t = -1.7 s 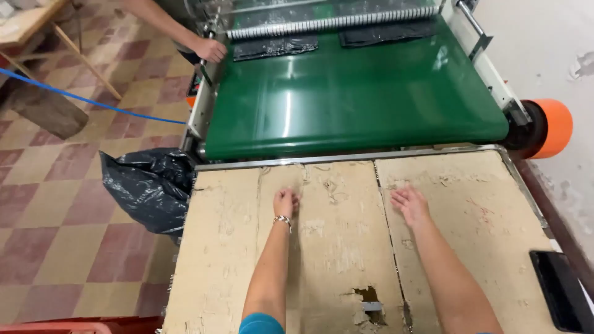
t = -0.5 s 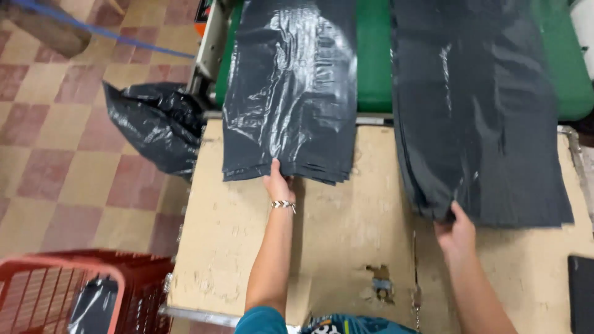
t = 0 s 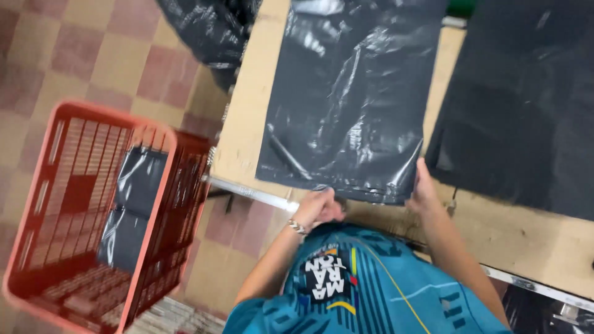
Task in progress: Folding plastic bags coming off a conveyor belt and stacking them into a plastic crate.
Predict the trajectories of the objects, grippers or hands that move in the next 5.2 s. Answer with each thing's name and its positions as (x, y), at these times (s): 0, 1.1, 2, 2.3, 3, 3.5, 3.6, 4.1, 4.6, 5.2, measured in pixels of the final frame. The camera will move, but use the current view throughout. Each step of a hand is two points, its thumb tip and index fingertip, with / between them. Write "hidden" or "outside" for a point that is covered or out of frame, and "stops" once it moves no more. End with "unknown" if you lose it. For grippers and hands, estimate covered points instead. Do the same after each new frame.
black plastic bag bundle: (351, 93) (357, 107) (449, 185) (386, 83) (390, 56) (388, 61) (395, 86) (372, 126) (359, 135) (363, 167)
left hand: (332, 188)/(337, 210) (289, 164)/(263, 150) (258, 147)/(263, 143) (258, 12)/(265, 28) (309, 64)/(292, 46) (342, 81)/(346, 80) (291, 58)/(326, 76) (293, 95)/(277, 84) (340, 140)/(323, 107) (330, 140)/(333, 161)
right hand: (417, 155)/(398, 163) (390, 174)/(395, 155) (514, 205)/(509, 199) (453, 44)/(466, 53) (421, 39)/(446, 31) (427, 41)/(440, 27) (435, 89)/(453, 70) (437, 163)/(424, 162) (379, 119)/(398, 93) (352, 208)/(360, 201)

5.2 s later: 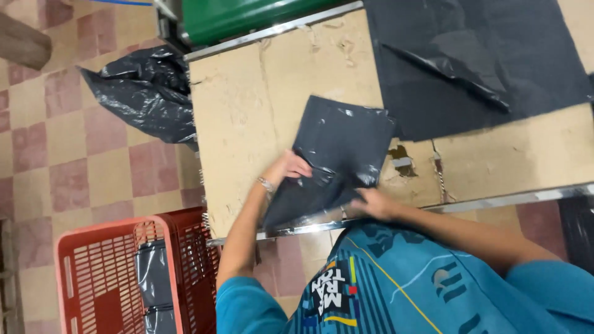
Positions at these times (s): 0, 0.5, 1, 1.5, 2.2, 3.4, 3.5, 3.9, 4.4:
black plastic bag bundle: (473, 60) (473, 60) (469, 16) (469, 26) (486, 25) (501, 59) (470, 51) (446, 75) (459, 69)
left hand: (297, 154)/(310, 170) (288, 158)/(276, 158) (464, 50)/(461, 24) (385, 108)/(379, 107) (447, 126)/(416, 107) outside (394, 4)/outside (374, 58)/(362, 61) (467, 68)/(455, 57)
right hand: (350, 202)/(357, 192) (400, 159)/(390, 166) (559, 62)/outside (561, 61)/(593, 55) (567, 64)/(571, 59) outside outside outside outside

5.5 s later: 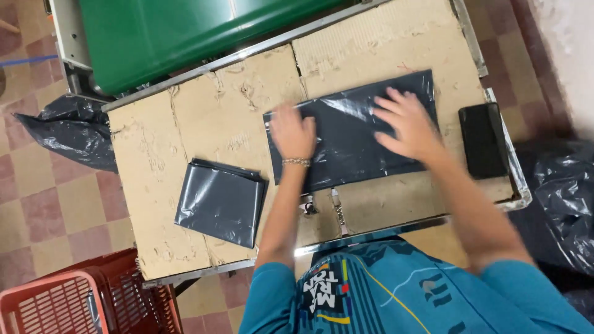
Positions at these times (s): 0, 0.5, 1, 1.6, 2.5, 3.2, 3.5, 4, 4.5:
black plastic bag bundle: (221, 202) (221, 202) (221, 202) (221, 202) hidden (174, 222) outside hidden hidden
black plastic bag bundle: (353, 132) (353, 133) (391, 152) (389, 149) (201, 204) (178, 232) outside outside outside
left hand: (310, 118)/(294, 105) (319, 196)/(312, 177) (345, 130)/(352, 156) (351, 133)/(339, 132) (176, 198)/(171, 194) (160, 230)/(149, 225) outside outside outside
right hand: (375, 135)/(374, 114) (358, 155)/(357, 126) (398, 203)/(404, 196) (413, 180)/(415, 188) (260, 198)/(272, 192) (211, 209)/(202, 183) (93, 287)/(92, 276) outside outside

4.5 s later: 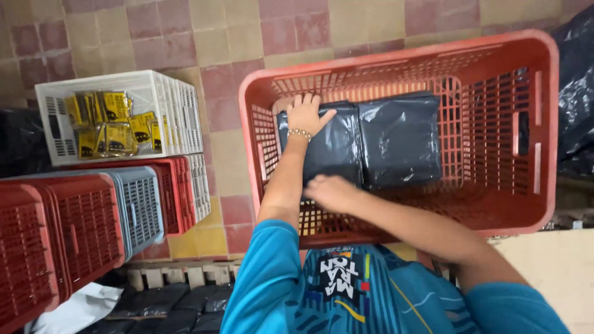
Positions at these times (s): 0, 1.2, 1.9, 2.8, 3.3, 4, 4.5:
left hand: (333, 111)/(318, 101) outside outside outside outside outside outside
right hand: (314, 198)/(310, 197) outside outside outside outside outside outside

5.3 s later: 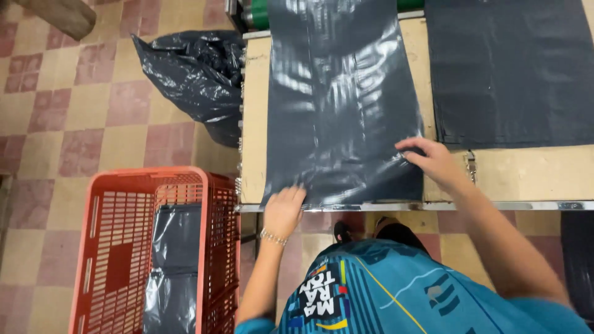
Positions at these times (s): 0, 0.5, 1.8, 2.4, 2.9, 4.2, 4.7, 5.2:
black plastic bag bundle: (342, 102) (362, 64) (351, 62) (345, 72) (346, 76) (344, 119) (352, 147) (366, 142)
left hand: (299, 208)/(302, 196) (314, 118)/(306, 119) (278, 148)/(277, 147) (309, 130)/(295, 120) (352, 96)/(342, 85) (329, 134)/(312, 108) (341, 188)/(331, 187) (325, 135)/(311, 139)
right hand: (406, 157)/(398, 147) (452, 135)/(451, 131) (406, 134)/(418, 131) (407, 84)/(421, 76) (381, 35)/(387, 31) (349, 109)/(361, 84) (342, 201)/(336, 190) (385, 166)/(379, 168)

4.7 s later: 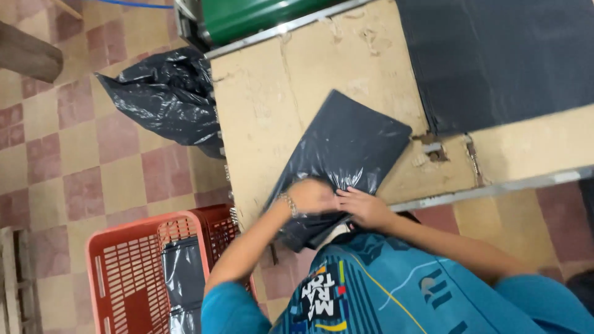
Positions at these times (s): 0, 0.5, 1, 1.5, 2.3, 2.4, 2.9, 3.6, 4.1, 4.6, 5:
black plastic bag bundle: (342, 162) (355, 150) (326, 151) stops
black plastic bag bundle: (501, 58) (501, 58) (494, 42) (503, 26) outside outside (528, 26) (472, 44) (511, 61) (482, 88) (486, 87)
left hand: (340, 204)/(330, 202) (313, 149)/(299, 155) (419, 122)/(409, 97) (490, 131)/(477, 97) (477, 162)/(486, 158) (547, 216)/(548, 212) outside (436, 40)/(430, 29) (391, 34)/(432, 39) (414, 86)/(384, 82) (433, 166)/(438, 141)
right hand: (343, 219)/(335, 206) (382, 170)/(376, 173) (570, 64)/(581, 54) (591, 35)/outside outside outside outside outside outside (590, 112)/(567, 91) (471, 153)/(467, 118)

